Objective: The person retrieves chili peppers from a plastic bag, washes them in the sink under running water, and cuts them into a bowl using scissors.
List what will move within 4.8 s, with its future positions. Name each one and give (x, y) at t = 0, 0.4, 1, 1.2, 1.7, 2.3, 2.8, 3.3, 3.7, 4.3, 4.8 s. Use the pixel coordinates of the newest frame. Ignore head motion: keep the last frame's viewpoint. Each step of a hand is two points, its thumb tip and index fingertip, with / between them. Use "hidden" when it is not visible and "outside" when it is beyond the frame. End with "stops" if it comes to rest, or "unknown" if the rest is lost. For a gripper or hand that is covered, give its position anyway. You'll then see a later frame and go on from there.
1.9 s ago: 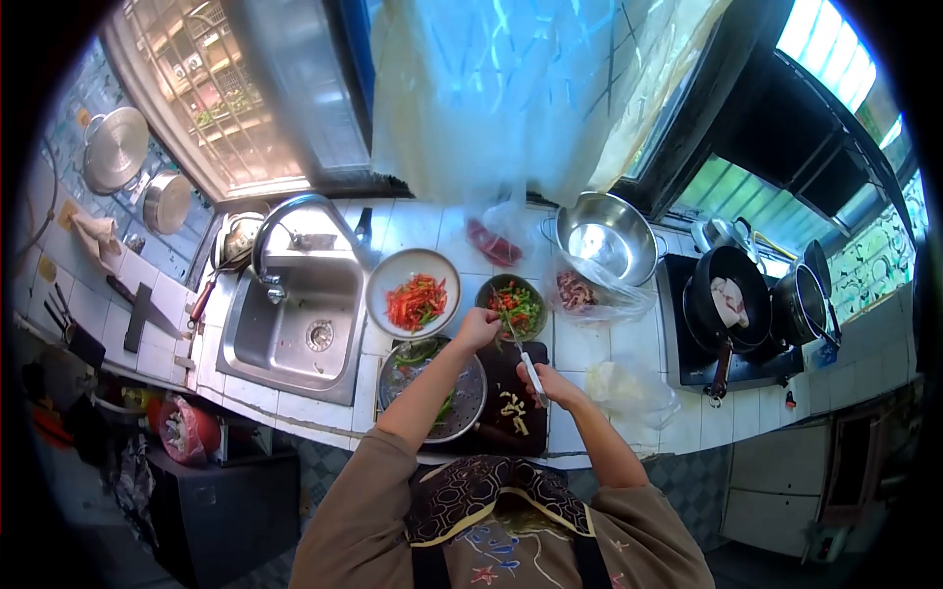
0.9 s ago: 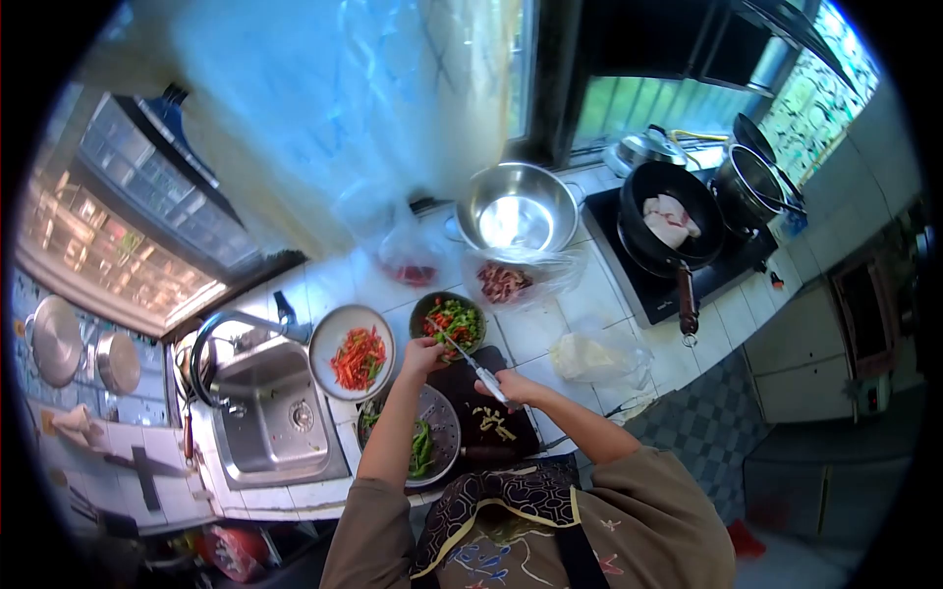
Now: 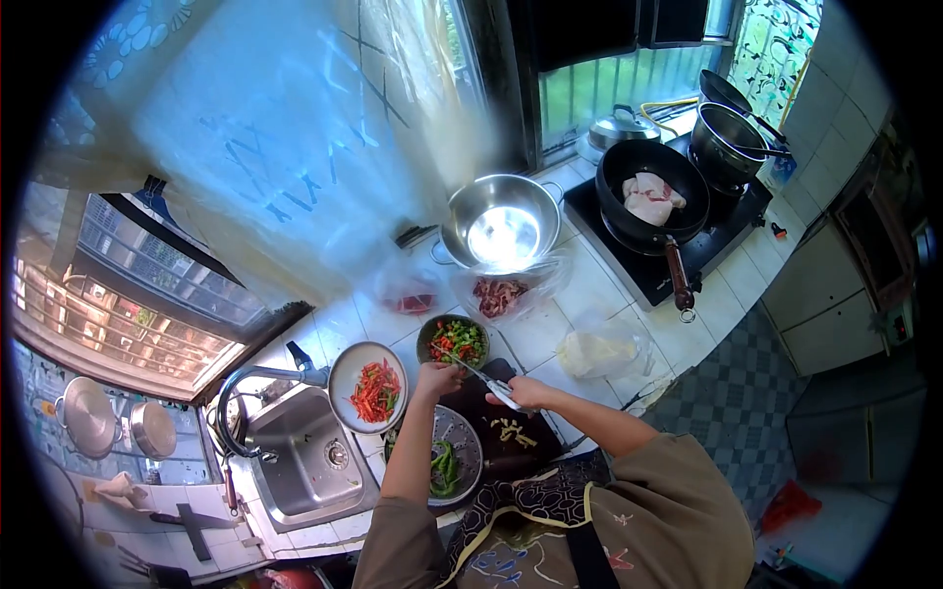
white-handled kitchen scissors: (491, 383) (490, 385) (493, 385) (492, 384) (488, 387) (490, 388) (486, 386) (487, 383) (499, 409) (483, 455) (478, 418)
bunch of green chili peppers: (445, 467) (445, 467) (445, 467) (445, 467) (445, 467) (445, 467) (445, 467) (445, 467) (445, 467) (417, 451) (442, 412)
left hand: (456, 365)/(457, 366) (456, 363)/(457, 365) (460, 368)/(461, 367) (456, 365)/(457, 366) (455, 365)/(456, 365) (453, 365)/(455, 365) (452, 363)/(453, 364) (448, 360)/(446, 368) (442, 439)/(436, 435) (424, 457)/(425, 451) (442, 411)/(444, 401)
right hand: (488, 399)/(511, 405) (486, 402)/(505, 408) (488, 398)/(511, 408) (489, 398)/(512, 409) (485, 401)/(505, 410) (487, 402)/(510, 414) (484, 398)/(504, 414) (486, 397)/(508, 410) (496, 420)/(514, 432) (495, 475)/(508, 468) (475, 433)/(493, 437)

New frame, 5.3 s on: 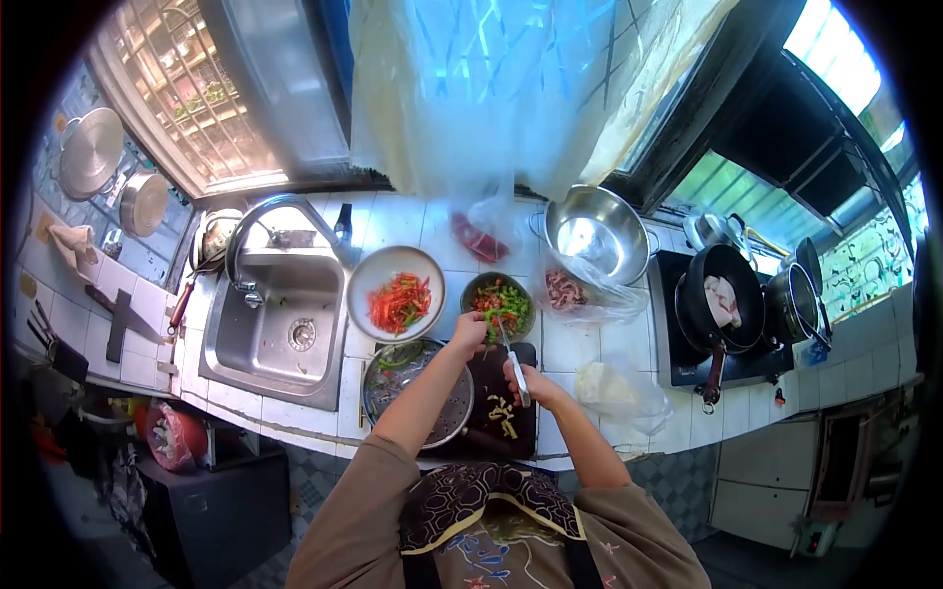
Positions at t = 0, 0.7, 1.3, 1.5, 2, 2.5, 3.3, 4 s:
right hand: (503, 367)/(507, 378) (505, 370)/(509, 386) (509, 376)/(513, 393) stops

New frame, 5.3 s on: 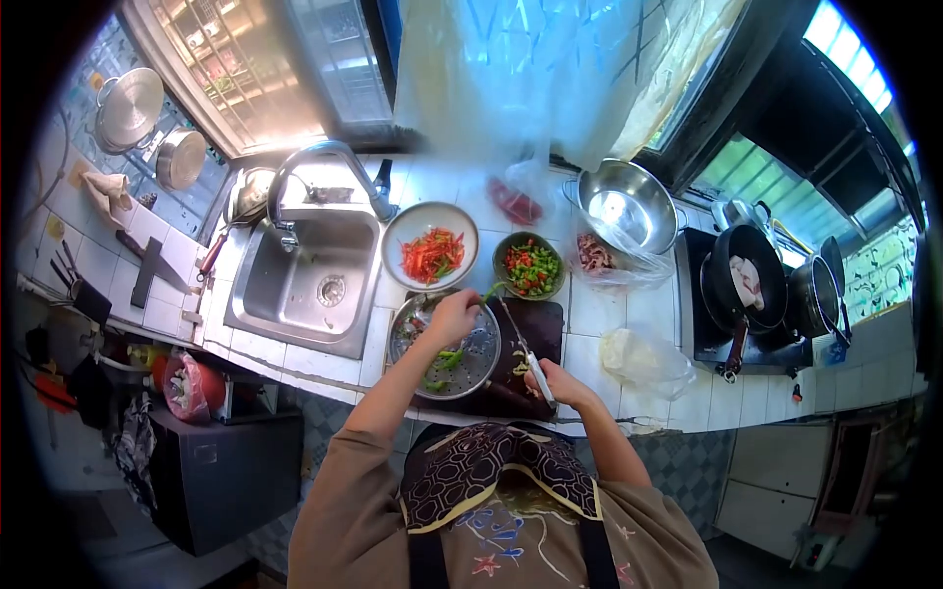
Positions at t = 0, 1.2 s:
white-handled kitchen scissors: (528, 353) (543, 316)
left hand: (475, 308)/(476, 302) (509, 284)/(511, 285)
right hand: (523, 374)/(532, 374) (536, 323)/(539, 341)

